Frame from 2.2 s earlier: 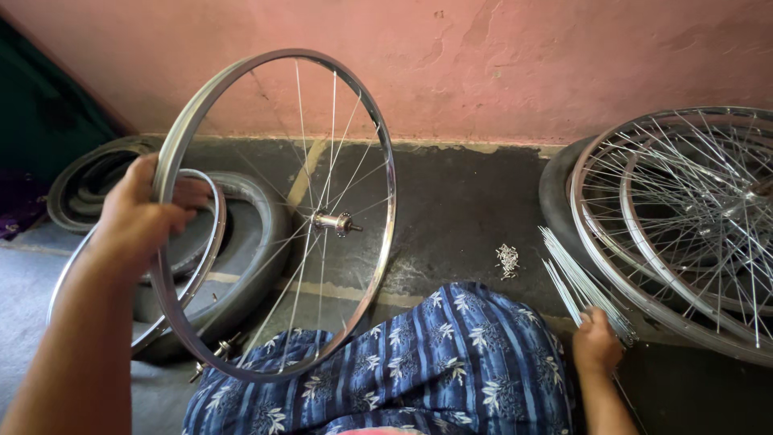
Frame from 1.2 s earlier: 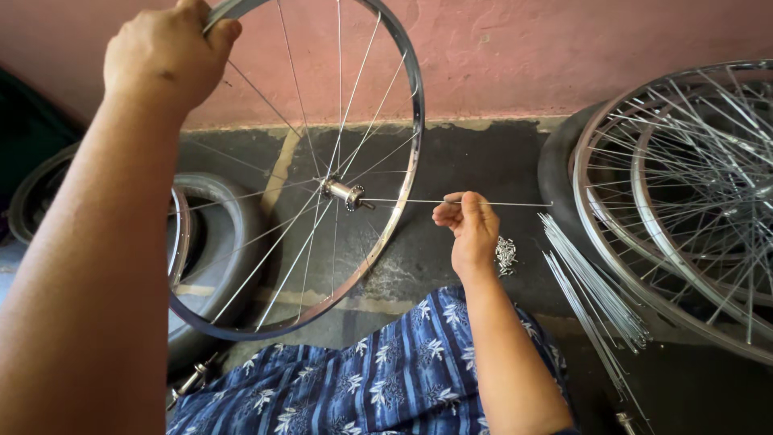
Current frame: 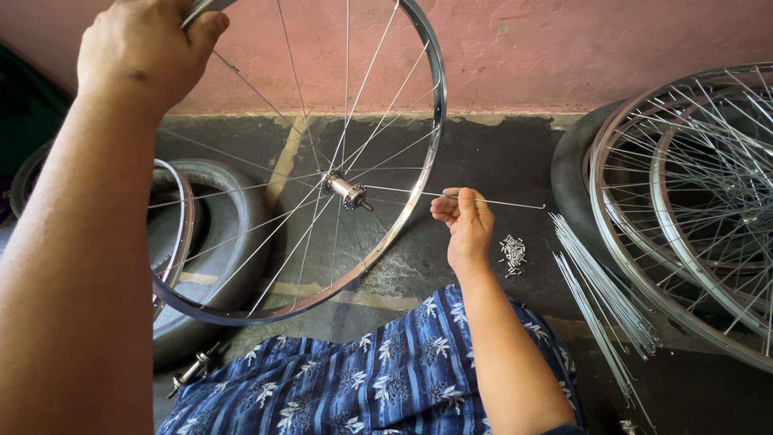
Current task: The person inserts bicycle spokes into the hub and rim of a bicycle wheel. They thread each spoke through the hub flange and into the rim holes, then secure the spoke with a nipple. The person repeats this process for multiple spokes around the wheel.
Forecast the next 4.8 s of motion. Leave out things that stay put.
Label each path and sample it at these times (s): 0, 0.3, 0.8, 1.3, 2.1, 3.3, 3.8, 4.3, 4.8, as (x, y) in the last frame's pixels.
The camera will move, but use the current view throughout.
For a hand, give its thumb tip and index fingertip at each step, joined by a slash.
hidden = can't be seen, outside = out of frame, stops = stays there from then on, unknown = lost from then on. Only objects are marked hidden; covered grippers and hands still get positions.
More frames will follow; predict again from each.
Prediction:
partly laced silver bicycle wheel: (296, 143) (292, 144) (291, 144) (285, 153) (283, 152) (275, 173) (277, 215) (267, 216) (252, 221)
thin steel spoke: (454, 197) (449, 197) (446, 198) (415, 226) (410, 228) (397, 216) (393, 227) (396, 225) (387, 227)
left hand: (219, 21)/(197, 18) (211, 24)/(184, 22) (214, 23)/(184, 15) (210, 22)/(179, 24) (204, 20)/(173, 23) (196, 67)/(167, 70) (205, 230)/(188, 175) (210, 353)/(172, 311) (289, 217)/(297, 214)
right hand: (469, 191)/(449, 192) (463, 191)/(444, 194) (461, 192)/(440, 193) (412, 221)/(403, 213) (400, 223)/(404, 222) (402, 218)/(399, 221) (358, 243)/(364, 213) (363, 245)/(369, 207) (353, 250)/(356, 212)

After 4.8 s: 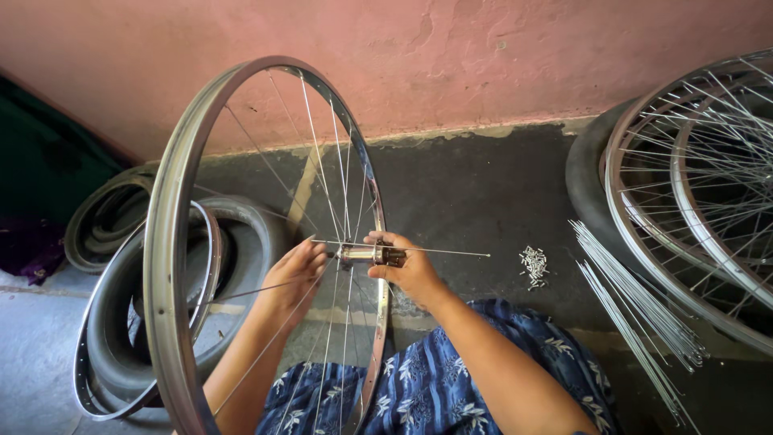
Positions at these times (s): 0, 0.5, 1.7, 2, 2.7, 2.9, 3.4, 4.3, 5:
partly laced silver bicycle wheel: (268, 251) (261, 245) (276, 248) (272, 250) (297, 232) (304, 209) (311, 192) (307, 189) (306, 188)
thin steel spoke: (401, 248) (294, 254) (292, 174) (284, 196) (297, 188) (301, 186) (310, 180) stops
left hand: (304, 245)/(312, 240) (214, 251)/(221, 254) (274, 140)/(286, 127) (240, 166)/(257, 146) (217, 257)/(234, 219) (221, 192)/(240, 175) (232, 141)/(250, 123) (218, 157)/(244, 138) (222, 155)/(248, 141)
right hand: (368, 273)/(369, 235) (370, 275)/(370, 237) (360, 284)/(360, 249) (356, 287)/(355, 253) (361, 274)/(374, 233) (394, 261)/(411, 235) (370, 282)/(384, 242) (368, 284)/(384, 232) (405, 242)/(400, 233)

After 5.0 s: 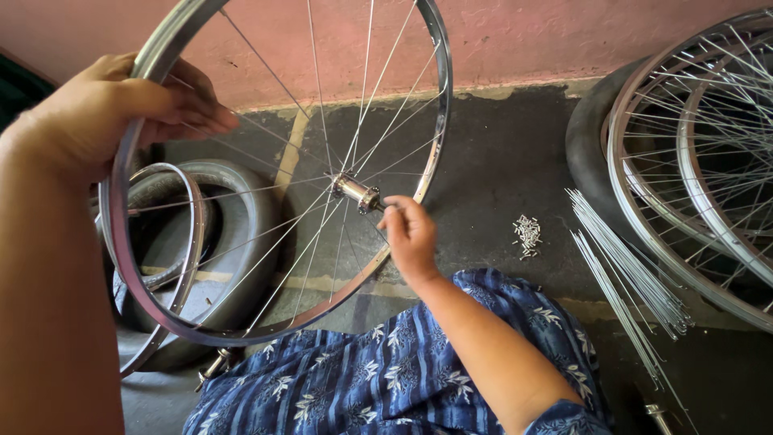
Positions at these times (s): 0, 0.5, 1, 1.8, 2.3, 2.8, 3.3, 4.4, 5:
partly laced silver bicycle wheel: (278, 151) (299, 169) (285, 199) (274, 201) (269, 183) (272, 196) (224, 194) (210, 192) (205, 194)
thin steel spoke: (273, 138) hidden hidden hidden (303, 132) (300, 162) (288, 130) (296, 117) (289, 116)
left hand: (171, 109)/(205, 94) (188, 149)/(219, 124) (203, 124)/(180, 75) (176, 139)/(166, 76) (169, 79)/outside (126, 137)/(99, 63) (160, 76)/outside (177, 99)/outside (164, 98)/outside
right hand: (390, 210)/(384, 201) (380, 232)/(363, 196) (352, 251)/(346, 252) (324, 241)/(320, 232) (321, 186)/(323, 178) (304, 207)/(319, 205) (288, 173)/(308, 170) (294, 165)/(293, 153) (295, 183)/(295, 182)

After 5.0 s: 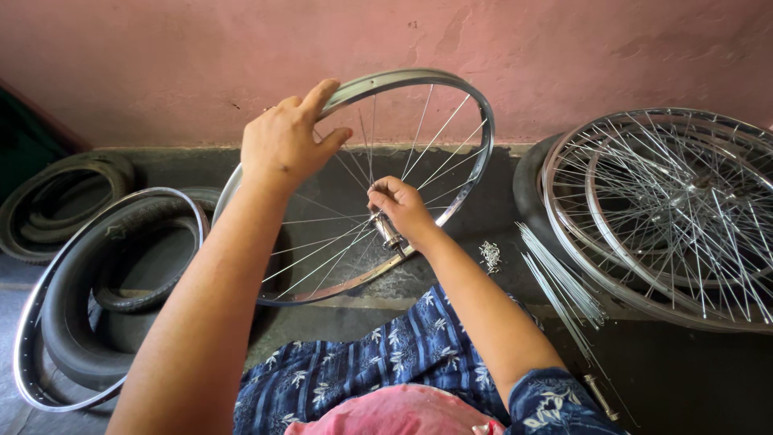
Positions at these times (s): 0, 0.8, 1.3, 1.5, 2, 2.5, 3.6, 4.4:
partly laced silver bicycle wheel: (355, 188) (359, 188) (361, 188) (363, 188) (361, 188) (362, 187) (350, 207) (317, 225)
left hand: (348, 134)/(332, 79) (354, 138)/(332, 84) (350, 125)/(337, 85) (342, 116)/(339, 86) (338, 115)/(336, 86) (337, 114)/(335, 85) (330, 136)/(333, 142) (270, 206)/(296, 173)
right hand: (371, 194)/(369, 194) (380, 192)/(378, 194) (378, 190)/(378, 195) (378, 187)/(379, 191) (374, 178)/(375, 186) (375, 180)/(375, 187) (386, 223)/(378, 219) (354, 226)/(348, 217)

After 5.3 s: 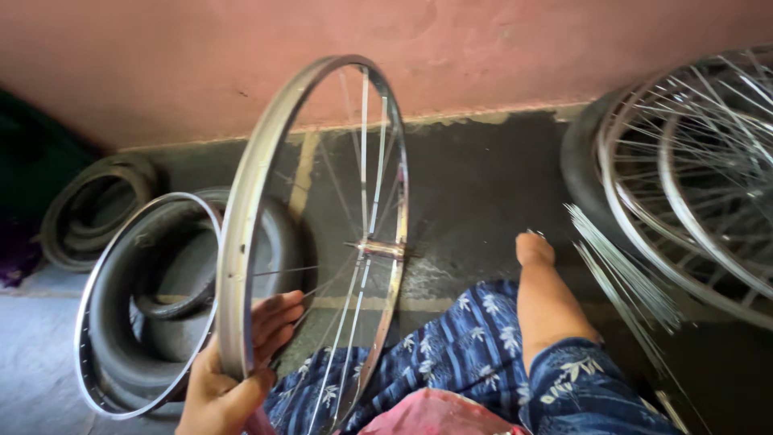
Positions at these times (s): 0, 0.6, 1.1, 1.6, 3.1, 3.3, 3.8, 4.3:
partly laced silver bicycle wheel: (314, 247) (305, 250) (350, 271) (381, 275) (393, 296) (390, 295) (388, 292) (388, 289)
small metal spoke nipple: hidden (487, 222) hidden hidden (459, 371) (452, 363) hidden hidden
left hand: (261, 383)/(275, 300) (269, 331)/(273, 265) (413, 330)/(398, 303) (439, 333)/(457, 327) (446, 317)/(457, 307) stops
right hand: (524, 235)/(522, 239) (481, 219)/(480, 216) outside outside (469, 376)/(463, 370) (474, 371)/(456, 366) (465, 377)/(456, 372) (461, 361)/(456, 357)

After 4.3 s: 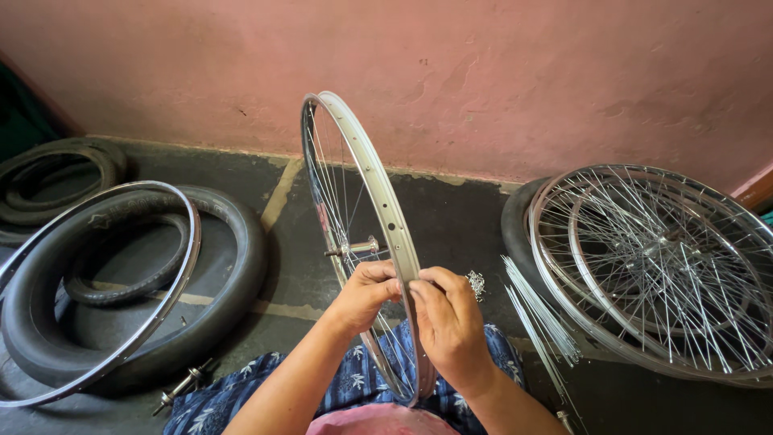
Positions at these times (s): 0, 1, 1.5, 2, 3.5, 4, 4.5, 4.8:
right hand: (416, 292)/(415, 279) (416, 295)/(411, 281) (420, 296)/(415, 282) (426, 292)/(428, 284) (412, 296)/(411, 280) (417, 305)/(410, 284) stops

